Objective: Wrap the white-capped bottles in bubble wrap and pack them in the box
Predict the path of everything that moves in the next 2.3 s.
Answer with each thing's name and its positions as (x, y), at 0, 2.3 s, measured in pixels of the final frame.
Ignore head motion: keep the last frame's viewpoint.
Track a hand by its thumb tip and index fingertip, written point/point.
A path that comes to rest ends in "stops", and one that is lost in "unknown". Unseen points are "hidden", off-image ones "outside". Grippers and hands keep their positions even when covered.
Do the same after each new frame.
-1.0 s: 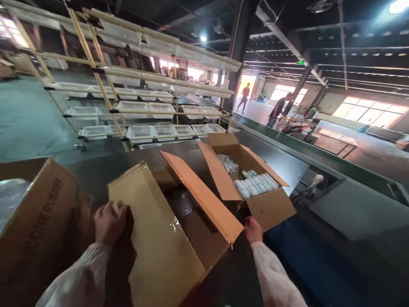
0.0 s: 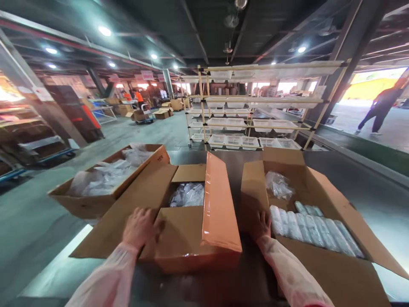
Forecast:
cardboard box with rows of wrapped bottles: (304, 220) (322, 217)
taped cardboard box of bagged bottles: (185, 213) (203, 212)
left hand: (161, 219)/(154, 215) (270, 238)/(265, 227)

